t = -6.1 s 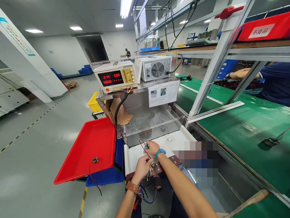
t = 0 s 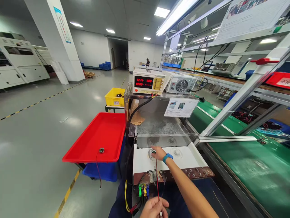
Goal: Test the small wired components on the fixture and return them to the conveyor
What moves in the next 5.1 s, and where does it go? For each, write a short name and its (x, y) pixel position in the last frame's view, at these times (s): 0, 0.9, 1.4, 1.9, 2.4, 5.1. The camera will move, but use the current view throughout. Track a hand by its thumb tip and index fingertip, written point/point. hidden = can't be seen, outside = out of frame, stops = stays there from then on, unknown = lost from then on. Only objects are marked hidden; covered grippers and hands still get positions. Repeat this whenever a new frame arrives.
small round component with red and black wires: (153, 151) (158, 153) (157, 153) (157, 153) (156, 153) outside
right hand: (154, 154)/(151, 149) (154, 156)/(154, 152) (154, 156)/(154, 151) (154, 156)/(154, 151) (154, 156)/(153, 152) outside

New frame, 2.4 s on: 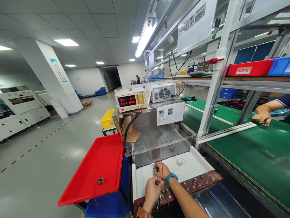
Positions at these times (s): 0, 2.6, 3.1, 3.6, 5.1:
small round component with red and black wires: (156, 169) outside outside outside hidden
small round component with red and black wires: hidden outside (157, 165) (155, 167) (156, 168)
left hand: (162, 182)/(163, 185) (191, 184)/(178, 162) (153, 201)/(158, 209) (165, 216)/outside (163, 182)/(162, 188)
right hand: (155, 173)/(154, 167) outside (153, 168)/(157, 163) (153, 171)/(156, 166) (154, 173)/(156, 166)

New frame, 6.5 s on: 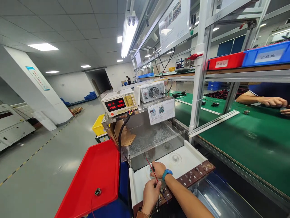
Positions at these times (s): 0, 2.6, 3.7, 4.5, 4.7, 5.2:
small round component with red and black wires: hidden outside (151, 170) (152, 167) stops
right hand: (152, 174)/(153, 167) outside (151, 174)/(153, 167) stops

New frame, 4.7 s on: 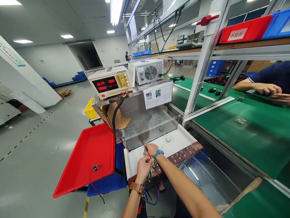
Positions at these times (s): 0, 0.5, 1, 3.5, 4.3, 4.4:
small round component with red and black wires: hidden hidden hidden outside (145, 149) (146, 149)
left hand: (154, 158)/(154, 161) (153, 160)/(153, 162) (152, 161)/(153, 162) (184, 153)/(178, 146) (154, 192)/(160, 201) unknown
right hand: (145, 153)/(146, 147) (145, 153)/(146, 147) (145, 154)/(146, 148) outside (141, 152)/(147, 147) (141, 152)/(148, 148)

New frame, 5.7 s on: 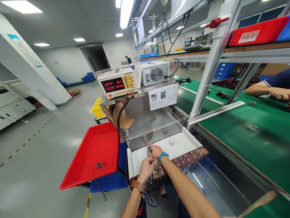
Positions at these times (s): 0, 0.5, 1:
left hand: (156, 161)/(157, 163) (155, 163)/(156, 164) (151, 155)/(151, 158)

